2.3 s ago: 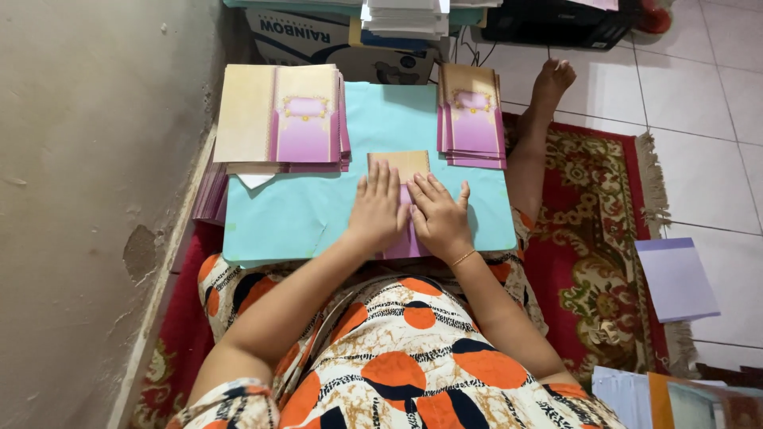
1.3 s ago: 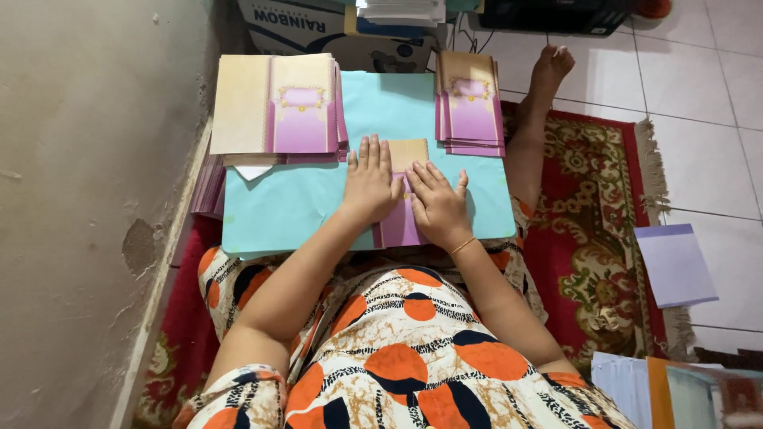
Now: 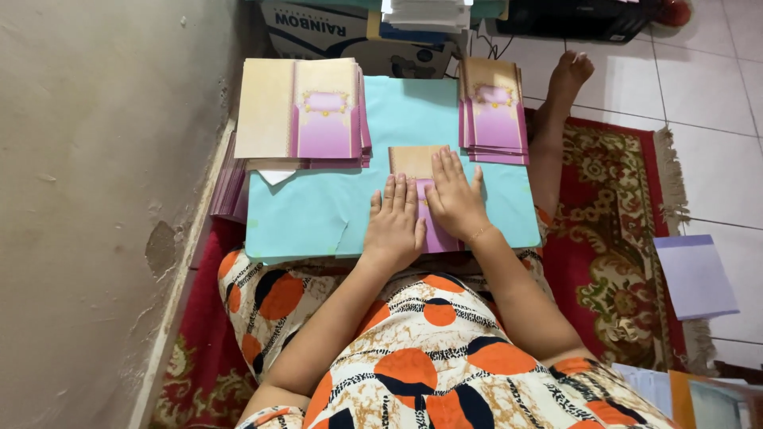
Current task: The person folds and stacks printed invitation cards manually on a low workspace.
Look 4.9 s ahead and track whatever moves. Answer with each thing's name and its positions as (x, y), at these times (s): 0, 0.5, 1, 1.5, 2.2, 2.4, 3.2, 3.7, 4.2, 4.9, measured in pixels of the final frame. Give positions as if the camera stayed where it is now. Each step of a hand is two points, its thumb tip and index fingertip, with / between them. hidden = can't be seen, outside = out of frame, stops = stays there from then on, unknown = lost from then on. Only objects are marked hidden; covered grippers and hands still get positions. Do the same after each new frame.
pink and cream invitation card: (422, 199) (425, 196) (425, 196) (424, 196) (423, 195) (423, 194) (424, 197) (506, 93) (498, 111) (494, 99)
pink and cream invitation card: (297, 108) (297, 108) (297, 108) (297, 108) (297, 108) (297, 108) (297, 108) (300, 110) (353, 151) (443, 210)
left hand: (423, 222)/(412, 182) (424, 218)/(413, 179) (424, 219)/(413, 180) (423, 220)/(412, 180) (423, 217)/(413, 178) (422, 217)/(412, 178) (417, 210)/(414, 178) (305, 169)/(307, 135) (343, 185)/(355, 180) (413, 214)/(405, 179)
right hand: (428, 187)/(433, 156) (426, 176)/(433, 145) (429, 189)/(433, 160) (430, 213)/(430, 178) (426, 182)/(433, 152) (429, 207)/(433, 175) (424, 258)/(422, 210) (532, 137)/(532, 119) (494, 157)/(501, 133) (417, 210)/(423, 176)

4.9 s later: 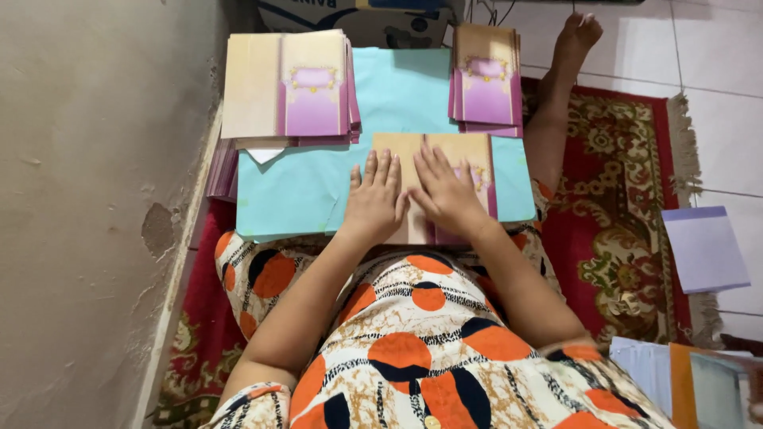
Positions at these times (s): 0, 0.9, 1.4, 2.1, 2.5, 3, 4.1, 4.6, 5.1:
pink and cream invitation card: (430, 188) (429, 183) (425, 180) stops
left hand: (405, 195)/(395, 158) (403, 189)/(393, 152) (405, 187)/(385, 150) (404, 182)/(387, 148) (404, 178)/(391, 147) (403, 181)/(390, 148) (441, 230)/(451, 185) (442, 225)/(448, 182) (440, 201)/(438, 160)
right hand: (408, 190)/(414, 155) (422, 226)/(414, 191) (413, 192)/(410, 158) (420, 224)/(414, 185) (409, 176)/(411, 143) (413, 180)/(407, 149) (453, 197)/(463, 165) stops

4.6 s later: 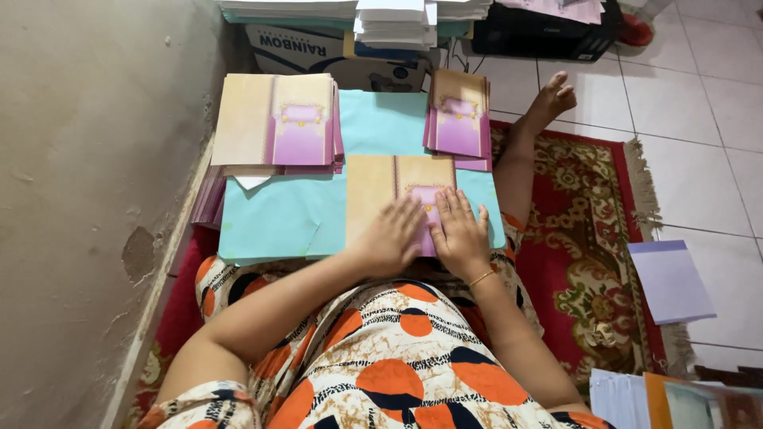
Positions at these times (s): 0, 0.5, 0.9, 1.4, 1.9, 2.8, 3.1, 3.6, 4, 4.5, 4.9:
left hand: (420, 250)/(425, 209) (418, 226)/(416, 188) (401, 191)/(390, 157) (406, 194)/(398, 160) (411, 198)/(403, 165) (418, 269)/(412, 216) (385, 259)/(376, 205) (418, 245)/(391, 183) (390, 198)/(375, 161) (399, 221)/(394, 188) (407, 240)/(401, 202)
right hand: (429, 224)/(437, 194) (428, 223)/(435, 194) (427, 223)/(435, 194) (427, 224)/(435, 195) (429, 226)/(436, 196) (428, 227)/(435, 198) (424, 227)/(431, 199) (405, 232)/(405, 193) (398, 222)/(394, 198) (406, 215)/(406, 186) (407, 214)/(405, 187)

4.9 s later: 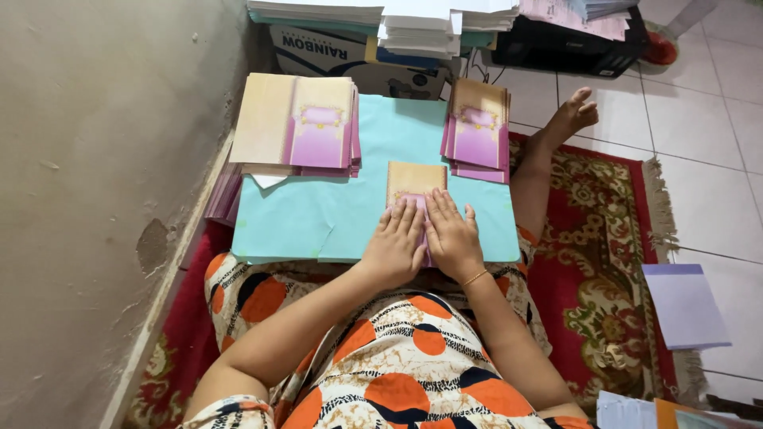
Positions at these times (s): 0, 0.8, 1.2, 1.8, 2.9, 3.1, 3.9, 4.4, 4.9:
left hand: (425, 250)/(420, 211) (421, 203)/(412, 172) (419, 229)/(412, 195) (418, 219)/(410, 186) (422, 232)/(415, 198) (412, 197)/(399, 165) (415, 232)/(408, 194) stops
right hand: (426, 224)/(425, 196) (426, 224)/(423, 195) (425, 225)/(422, 196) (424, 225)/(422, 196) (424, 224)/(422, 197) (425, 225)/(423, 197) (424, 251)/(428, 218) (422, 249)/(425, 217) (421, 238)/(424, 207)

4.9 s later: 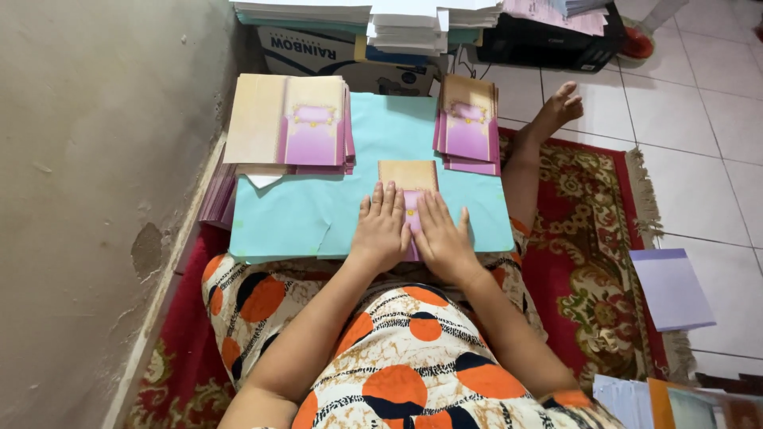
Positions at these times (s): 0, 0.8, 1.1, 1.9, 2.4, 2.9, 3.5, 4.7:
pink and cream invitation card: (409, 210) (409, 210) (408, 212) (408, 210) (409, 212) (482, 95) (461, 113) (462, 116)
pink and cream invitation card: (284, 119) (284, 119) (284, 119) (284, 119) (284, 119) (281, 122) (376, 177) (400, 209)
left hand: (408, 226)/(399, 190) (408, 228)/(400, 191) (409, 231)/(399, 193) (407, 228)/(398, 192) (398, 208)/(399, 190) (294, 173)/(298, 145) (392, 212)/(398, 212) (385, 225)/(376, 189)
right hand: (416, 231)/(418, 201) (416, 219)/(417, 189) (415, 228)/(416, 196) (415, 221)/(415, 191) (411, 273)/(403, 226) (494, 138)/(485, 121) (460, 157)/(456, 136) (388, 216)/(385, 181)

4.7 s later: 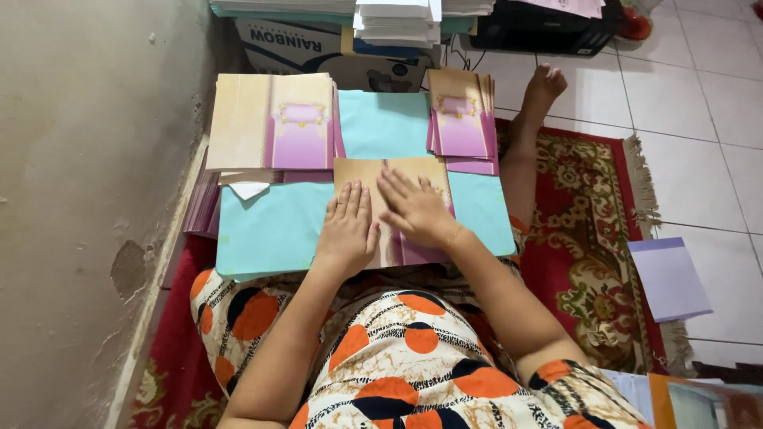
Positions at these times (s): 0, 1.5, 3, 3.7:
left hand: (376, 226)/(366, 189) (375, 225)/(364, 187) (375, 224)/(364, 187) (414, 246)/(414, 206)
right hand: (379, 218)/(375, 180) (398, 269)/(381, 238) (372, 204)/(370, 170) (415, 231)/(417, 198)

